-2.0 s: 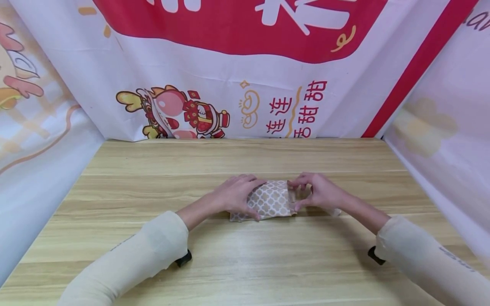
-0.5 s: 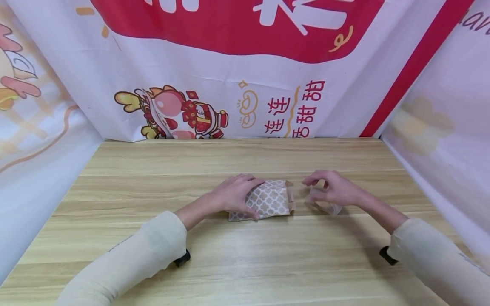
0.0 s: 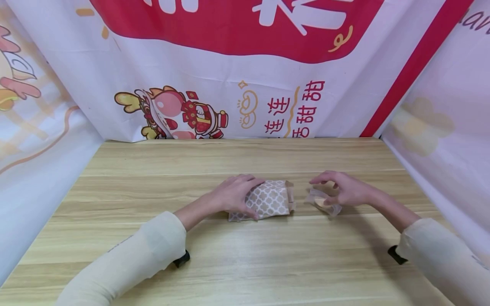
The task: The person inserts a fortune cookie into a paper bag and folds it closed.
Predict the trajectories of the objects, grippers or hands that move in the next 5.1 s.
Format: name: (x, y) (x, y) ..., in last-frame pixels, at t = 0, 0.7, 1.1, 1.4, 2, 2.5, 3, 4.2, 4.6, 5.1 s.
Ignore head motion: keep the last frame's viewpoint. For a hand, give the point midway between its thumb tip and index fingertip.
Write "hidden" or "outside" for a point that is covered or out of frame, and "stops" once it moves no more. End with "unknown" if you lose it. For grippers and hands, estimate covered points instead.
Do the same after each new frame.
fortune cookie in clear wrapper: (322, 201) (323, 202) (322, 203) (319, 202) (318, 201) (318, 201) (318, 201) (316, 198) (315, 196) (310, 194)
right hand: (312, 193) (315, 199) (313, 199) (312, 197) (317, 194) (317, 202) (314, 204) (313, 198) (310, 196) (306, 195)

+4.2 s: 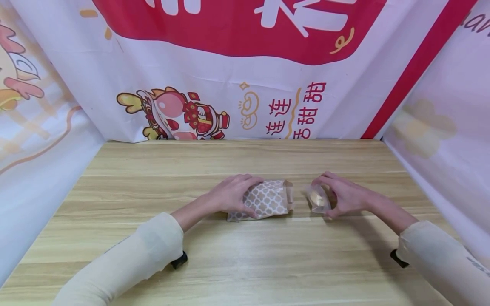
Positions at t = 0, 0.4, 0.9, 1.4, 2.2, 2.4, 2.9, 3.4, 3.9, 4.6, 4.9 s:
fortune cookie in clear wrapper: (317, 199) (316, 197) (311, 195) (305, 197) (301, 196) (299, 196) (296, 195) (293, 195) (291, 195) (291, 193) (290, 190)
right hand: (314, 200) (311, 197) (307, 196) (300, 197) (297, 194) (295, 194) (292, 192) (288, 192) stops

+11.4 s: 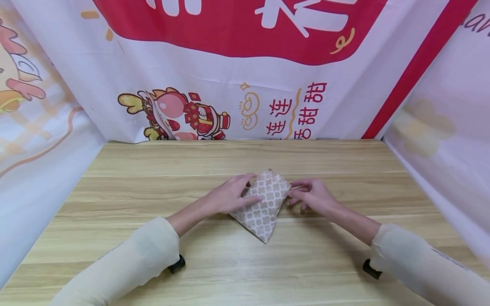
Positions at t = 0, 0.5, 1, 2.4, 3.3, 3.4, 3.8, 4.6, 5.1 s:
beige patterned paper bag: (263, 204) (261, 203) (259, 192) (260, 180) (259, 181) (260, 181) (259, 181) (258, 185) (258, 189)
left hand: (256, 185) (256, 180) (253, 171) (254, 181) (256, 183) (256, 178) (255, 165) stops
right hand: (285, 188) (276, 184) (271, 175) (263, 179) (260, 180) (260, 174) (267, 160) stops

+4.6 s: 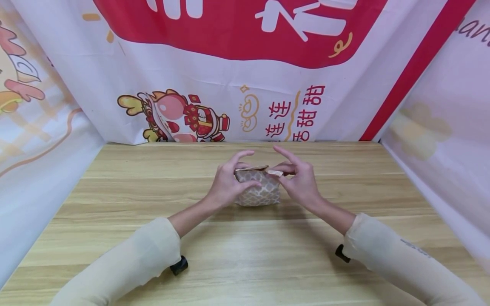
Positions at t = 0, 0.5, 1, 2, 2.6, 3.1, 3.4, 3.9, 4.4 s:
beige patterned paper bag: (258, 186) (257, 190) (257, 187) (257, 189) (261, 195) stops
right hand: (268, 161) (269, 163) (270, 158) (269, 162) (271, 162) (272, 162) (271, 166) (271, 168) (274, 169)

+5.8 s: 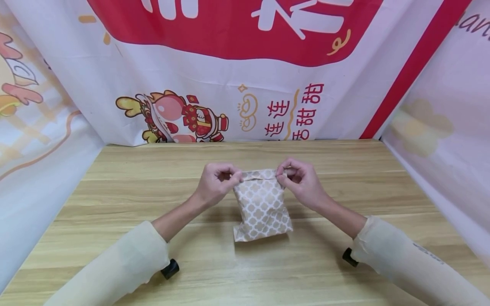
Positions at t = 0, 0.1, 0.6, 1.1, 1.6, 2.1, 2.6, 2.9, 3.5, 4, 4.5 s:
beige patterned paper bag: (261, 204) (261, 204) (257, 202) (256, 207) (251, 209) (253, 207) (256, 208) (254, 209) (260, 207) (261, 206) (257, 209)
left hand: (237, 177) (239, 179) (250, 176) (253, 179) (248, 182) (262, 180) (254, 185) (249, 186) (239, 183) (238, 180) (264, 181)
right hand: (275, 176) (273, 176) (267, 174) (257, 182) (266, 183) (267, 182) (270, 184) (270, 185) (277, 184) (277, 184) (272, 184)

